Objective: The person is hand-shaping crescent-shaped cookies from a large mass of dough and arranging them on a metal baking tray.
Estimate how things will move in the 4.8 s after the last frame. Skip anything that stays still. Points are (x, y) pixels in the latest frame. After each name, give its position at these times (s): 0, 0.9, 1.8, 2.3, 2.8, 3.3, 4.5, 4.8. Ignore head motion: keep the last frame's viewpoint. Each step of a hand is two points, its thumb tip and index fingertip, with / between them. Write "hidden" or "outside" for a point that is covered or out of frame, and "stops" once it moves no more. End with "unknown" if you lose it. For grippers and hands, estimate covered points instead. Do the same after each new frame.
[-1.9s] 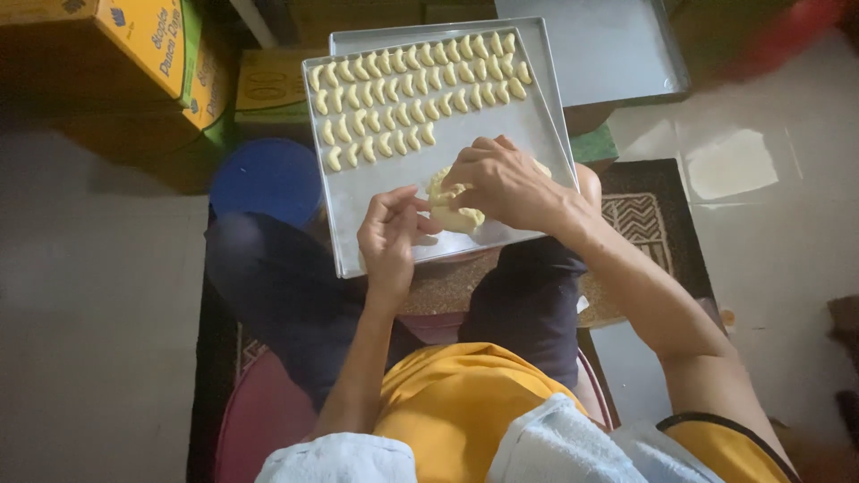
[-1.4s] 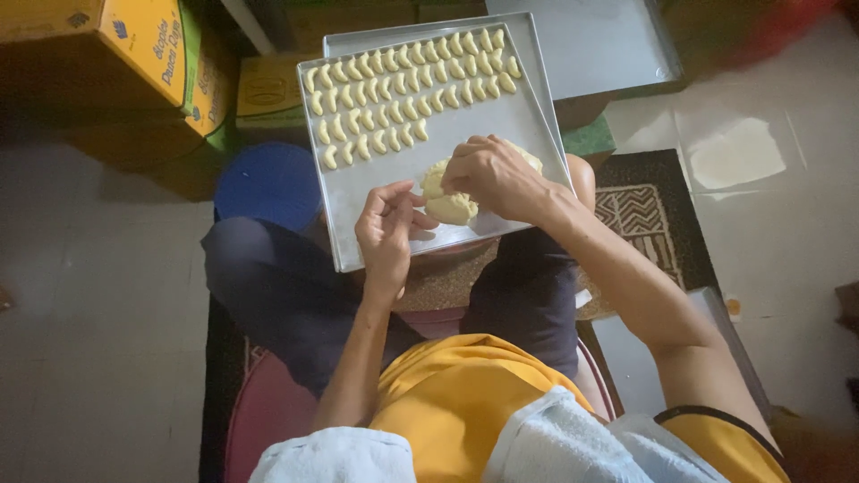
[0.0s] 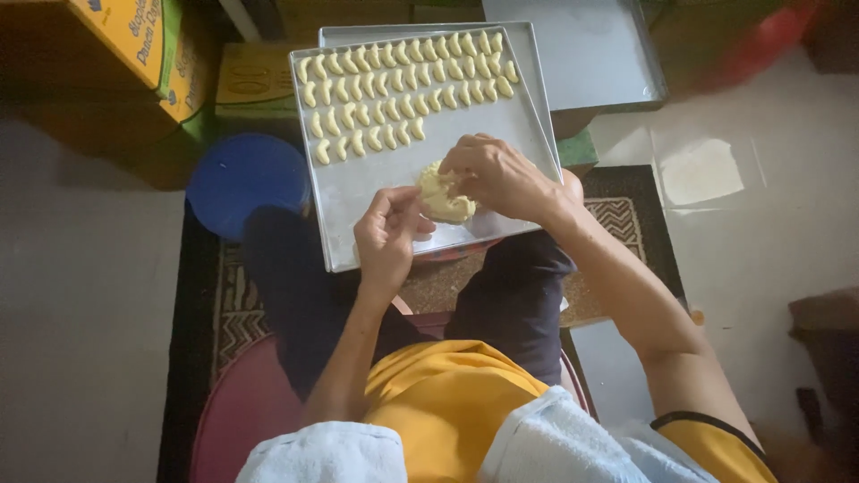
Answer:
crescent-shaped dough piece: hidden hidden (441, 170) (420, 182) stops
left hand: (414, 201)/(418, 193) (414, 203)/(419, 194) (415, 199)/(418, 181) (417, 185)/(423, 176) (420, 174)/(428, 186) (423, 181)/(426, 172) (414, 178)/(422, 168) (414, 177)/(422, 177)
right hand: (452, 185)/(447, 177) (444, 179)/(442, 181) (442, 182)/(439, 168) (423, 190)/(417, 183) (432, 189)/(429, 177) (429, 188)/(425, 178) (423, 190)/(417, 171) (424, 190)/(419, 171)

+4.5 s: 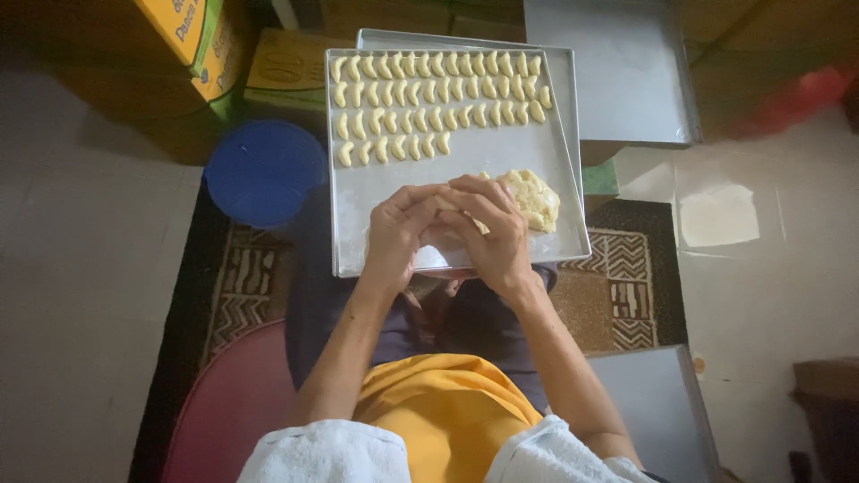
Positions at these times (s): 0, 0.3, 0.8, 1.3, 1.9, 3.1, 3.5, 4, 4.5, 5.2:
crescent-shaped dough piece: (442, 201) (443, 200) (445, 202) hidden hidden hidden hidden hidden (407, 231) hidden
left hand: (436, 197)/(445, 188) (435, 196)/(443, 196) (431, 191)/(434, 212) (366, 149)/(421, 134) (370, 156)/(442, 132) (362, 160)/(423, 134) (392, 167)/(442, 146) (394, 173)/(448, 152) (368, 168)/(422, 142) (351, 164)/(413, 133)
right hand: (443, 212)/(440, 192) (444, 211)/(442, 192) (439, 218)/(441, 182) (403, 271)/(394, 217) (440, 277)/(411, 207) (437, 301)/(407, 238) (418, 253)/(417, 236) (418, 246)/(415, 227) (403, 260)/(405, 216) (425, 299)/(391, 228)

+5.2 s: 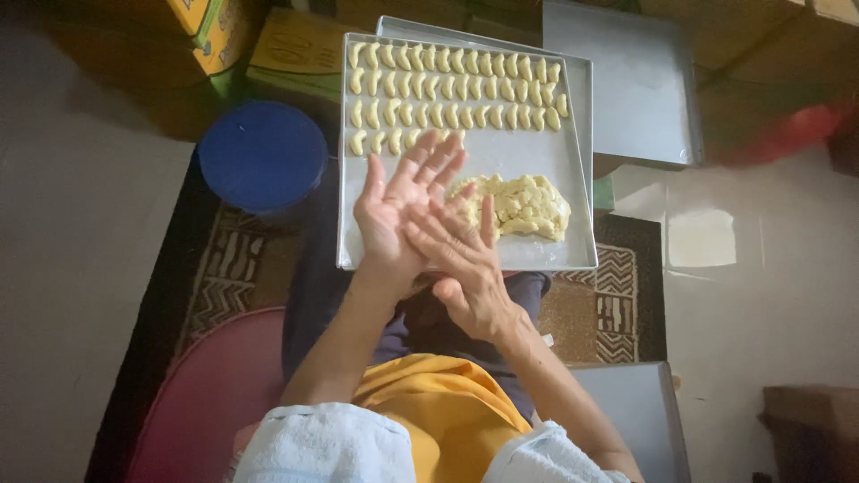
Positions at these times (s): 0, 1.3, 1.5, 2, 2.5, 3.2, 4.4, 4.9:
crescent-shaped dough piece: hidden (460, 202) (463, 204) (486, 143) (469, 141) stops
left hand: (367, 153)/(435, 127) (444, 194)/(462, 196) (456, 202)/(464, 203) (430, 188)/(444, 185) (477, 250)/(486, 243) (471, 239)/(474, 234) (479, 239)/(483, 236) (473, 238)/(482, 236)
right hand: (438, 300)/(404, 224) (467, 208)/(467, 197) (464, 212)/(469, 197) (486, 140)/(487, 132) (467, 138)/(468, 131) (495, 171)/(498, 162) (512, 205)/(509, 204) (509, 205)/(511, 197)

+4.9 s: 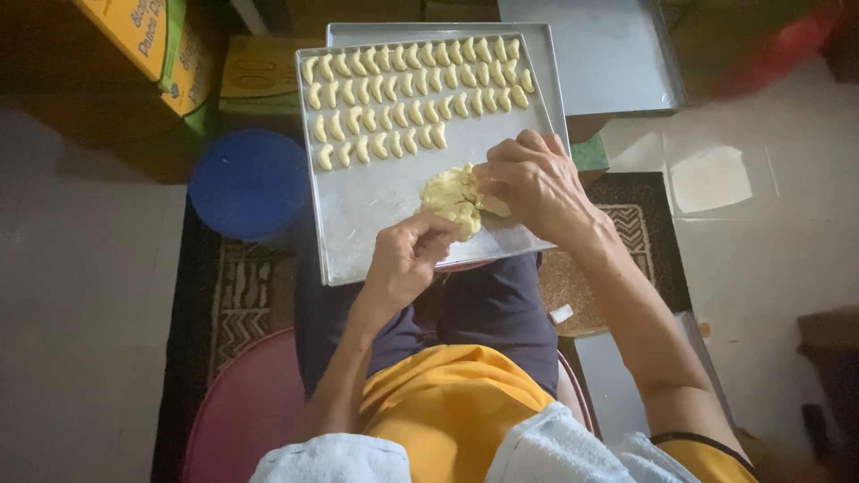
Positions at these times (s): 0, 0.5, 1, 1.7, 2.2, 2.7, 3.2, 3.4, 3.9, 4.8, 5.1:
crescent-shaped dough piece: hidden (465, 178) (453, 184) (436, 192) (438, 198) (443, 201) hidden hidden hidden hidden hidden
left hand: (452, 235)/(460, 232) (445, 198)/(447, 171) (430, 187)/(432, 165) (444, 193)/(452, 199) (438, 182)/(454, 203) (434, 183)/(459, 200) (345, 164)/(404, 128) (320, 161)/(383, 117) (326, 162)/(391, 119) (314, 161)/(380, 111) (309, 163)/(376, 113)
right hand: (486, 193)/(486, 185) (470, 180)/(467, 169) (440, 209)/(433, 189) (434, 211)/(435, 187) (435, 205)/(433, 195) (433, 212)/(433, 195) (406, 276)/(383, 200) (409, 284)/(387, 204) (407, 289)/(384, 204) (425, 301)/(391, 225) (431, 297)/(394, 226)

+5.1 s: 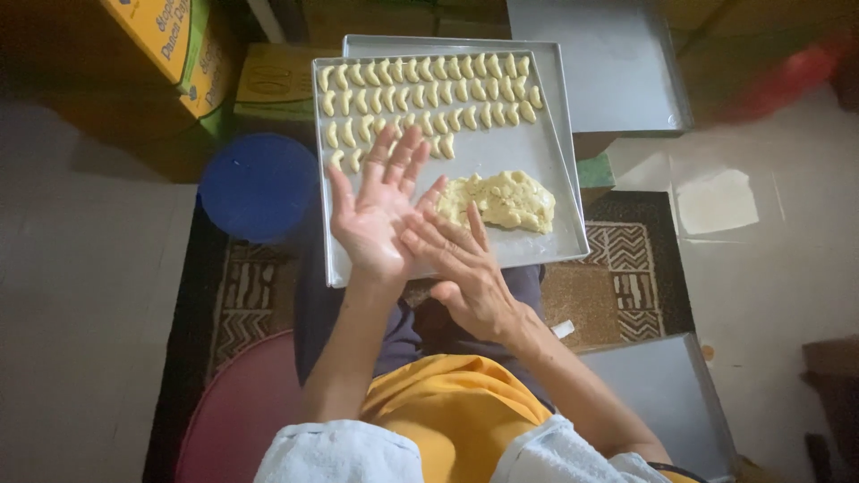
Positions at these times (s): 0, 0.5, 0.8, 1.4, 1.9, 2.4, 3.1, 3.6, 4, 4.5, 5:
crescent-shaped dough piece: hidden hidden hidden hidden (414, 228) (442, 203) (456, 176) (463, 147) stops
left hand: (323, 168)/(389, 123) (345, 174)/(414, 130) (354, 174)/(420, 136) (343, 178)/(410, 136) (352, 175)/(409, 142) (421, 197)/(458, 188) (419, 192)/(445, 188) (412, 212)/(421, 206) (423, 220)/(434, 218) (410, 221)/(415, 203) (405, 223)/(408, 204)
right hand: (434, 303)/(401, 232) (433, 293)/(400, 218) (429, 284)/(405, 209) (429, 295)/(397, 221) (439, 239)/(425, 195) (448, 202)/(442, 193) (467, 179)/(463, 170) (465, 141)/(464, 138) (458, 137)/(462, 133) (461, 207)/(463, 199) (423, 237)/(434, 225)

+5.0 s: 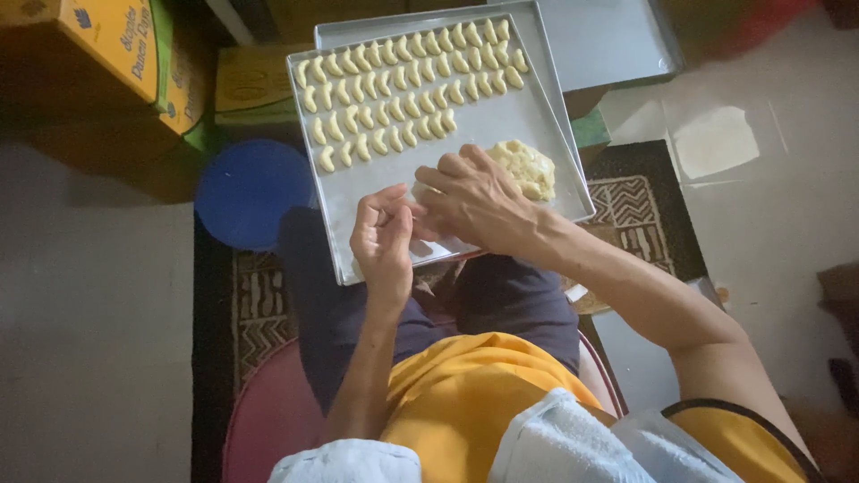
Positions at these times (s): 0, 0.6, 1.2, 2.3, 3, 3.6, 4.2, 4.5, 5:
small dough piece: hidden hidden (458, 170) (444, 184) (446, 188) (428, 183) (432, 188) (406, 215) hidden
left hand: (405, 210)/(405, 190) (414, 210)/(418, 196) (460, 191)/(456, 166) (461, 193)/(451, 170) (456, 197)/(451, 176) (434, 186)/(422, 168) (414, 177)/(429, 173) (367, 161)/(413, 133) (349, 160)/(402, 118)
right hand: (425, 222)/(434, 207) (454, 192)/(447, 197) (464, 171)/(461, 159) (462, 184)/(458, 181) (454, 183)/(451, 182) (460, 182)/(458, 171) (447, 188)/(439, 180) (410, 231)/(404, 217) (434, 297)/(400, 215)

